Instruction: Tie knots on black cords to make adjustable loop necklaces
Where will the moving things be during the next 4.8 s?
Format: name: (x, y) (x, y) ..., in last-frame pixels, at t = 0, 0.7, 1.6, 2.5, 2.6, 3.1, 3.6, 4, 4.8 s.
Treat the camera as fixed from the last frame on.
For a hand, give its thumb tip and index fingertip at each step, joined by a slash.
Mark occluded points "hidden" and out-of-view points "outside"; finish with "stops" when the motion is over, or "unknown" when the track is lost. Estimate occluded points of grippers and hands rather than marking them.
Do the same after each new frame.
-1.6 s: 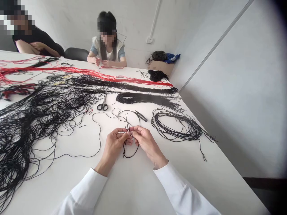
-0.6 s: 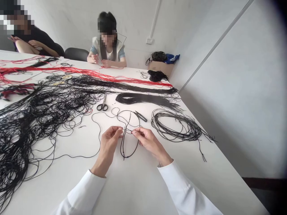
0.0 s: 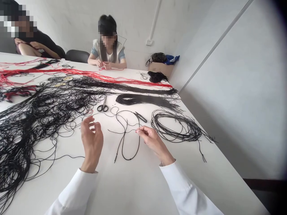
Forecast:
left hand: (101, 123)/(99, 120) (122, 138)/(122, 139) (122, 130)/(125, 137) (129, 132)/(127, 137) (129, 132)/(127, 137) (127, 130)/(124, 135) (123, 128)/(123, 132) (124, 129)/(125, 133) (124, 128)/(125, 133)
right hand: (137, 130)/(136, 135) (127, 132)/(125, 135) (127, 128)/(127, 131) (126, 125)/(127, 131) (127, 124)/(128, 129) (128, 131)/(129, 136) stops

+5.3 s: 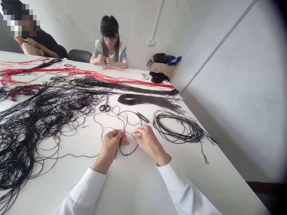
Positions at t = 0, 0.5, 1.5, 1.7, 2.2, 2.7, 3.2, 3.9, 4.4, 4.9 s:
left hand: (128, 130)/(126, 134) (134, 134)/(132, 138) (130, 130)/(130, 134) (130, 132)/(130, 135) (132, 134)/(130, 139) (130, 133)/(129, 137) (132, 133)/(129, 138) (130, 131)/(129, 137) (131, 131)/(130, 135) (130, 130)/(128, 134)
right hand: (134, 133)/(134, 137) (129, 109)/(128, 102) (131, 130)/(129, 134) (131, 129)/(129, 130) (126, 124)/(125, 126) (133, 130)/(129, 130) (127, 130)/(126, 130) (132, 134)/(131, 131) (135, 133)/(135, 134) (133, 134)/(133, 135)

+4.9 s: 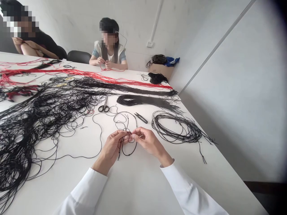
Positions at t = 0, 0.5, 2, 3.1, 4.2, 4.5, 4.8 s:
black cord loop necklace: (127, 133) (127, 133) (133, 134) stops
left hand: (129, 131)/(127, 135) (128, 130)/(129, 134) (103, 125)/(105, 126) (131, 135)/(132, 137) (126, 131)/(127, 133) (126, 129)/(126, 138) (133, 129)/(132, 134)
right hand: (132, 134)/(131, 135) (137, 132)/(138, 136) (142, 131)/(142, 135) (135, 133)/(134, 135) stops

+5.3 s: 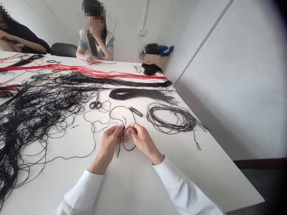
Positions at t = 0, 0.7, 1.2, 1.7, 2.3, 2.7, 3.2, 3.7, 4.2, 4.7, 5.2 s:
left hand: (125, 125)/(126, 130) (128, 126)/(129, 131) (125, 124)/(124, 129) (131, 129)/(128, 136) (126, 125)/(127, 129) (126, 126)/(127, 131) (126, 128)/(126, 135) (124, 132)/(118, 138) (125, 131)/(121, 138) (124, 133)/(123, 137) (124, 131)/(127, 133)
right hand: (129, 128)/(127, 131) (130, 125)/(128, 128) (129, 130)/(128, 134) (130, 125)/(129, 129) (129, 131)/(127, 132) (130, 131)/(128, 135) (128, 126)/(124, 126) (122, 128)/(121, 130) (120, 130)/(121, 131) (121, 125)/(123, 129) (123, 123)/(126, 129)

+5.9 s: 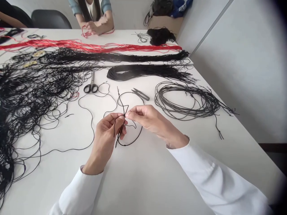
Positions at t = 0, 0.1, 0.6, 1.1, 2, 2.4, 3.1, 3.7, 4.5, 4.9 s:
black cord loop necklace: (128, 118) (128, 119) (128, 119) (127, 119) (127, 118) (126, 116) (124, 116) (130, 119) (134, 122) (128, 120)
left hand: (127, 117)/(125, 119) (127, 117)/(125, 117) (127, 116)/(126, 118) (126, 116)/(126, 118) (124, 116)/(124, 118) (125, 115)/(125, 118) (123, 114)/(123, 119) (131, 116)/(132, 122) (136, 118)/(136, 128) (127, 115)/(127, 120)
right hand: (127, 115)/(129, 123) (128, 116)/(129, 124) (128, 115)/(130, 125) (127, 114)/(133, 125) (125, 115)/(129, 125) (125, 109)/(130, 122) (128, 112)/(129, 115) (131, 112)/(129, 116) (133, 112)/(132, 118) (134, 119)/(132, 118)

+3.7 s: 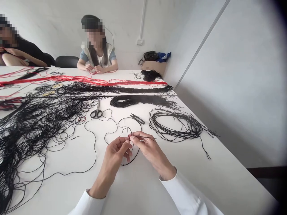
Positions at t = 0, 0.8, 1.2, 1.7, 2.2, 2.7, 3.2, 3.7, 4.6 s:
left hand: (131, 138)/(132, 143) (135, 140)/(135, 149) (128, 137)/(127, 141) (130, 138)/(128, 140) (130, 140)/(125, 141) (130, 140)/(129, 140) (130, 141)/(129, 139) stops
right hand: (131, 135)/(129, 138) (133, 135)/(132, 140) (133, 141)/(131, 140) (133, 135)/(131, 137) (132, 138)/(131, 140) (132, 138)/(131, 139) (133, 139)/(132, 139) (132, 139)/(129, 140) (134, 138)/(128, 138)

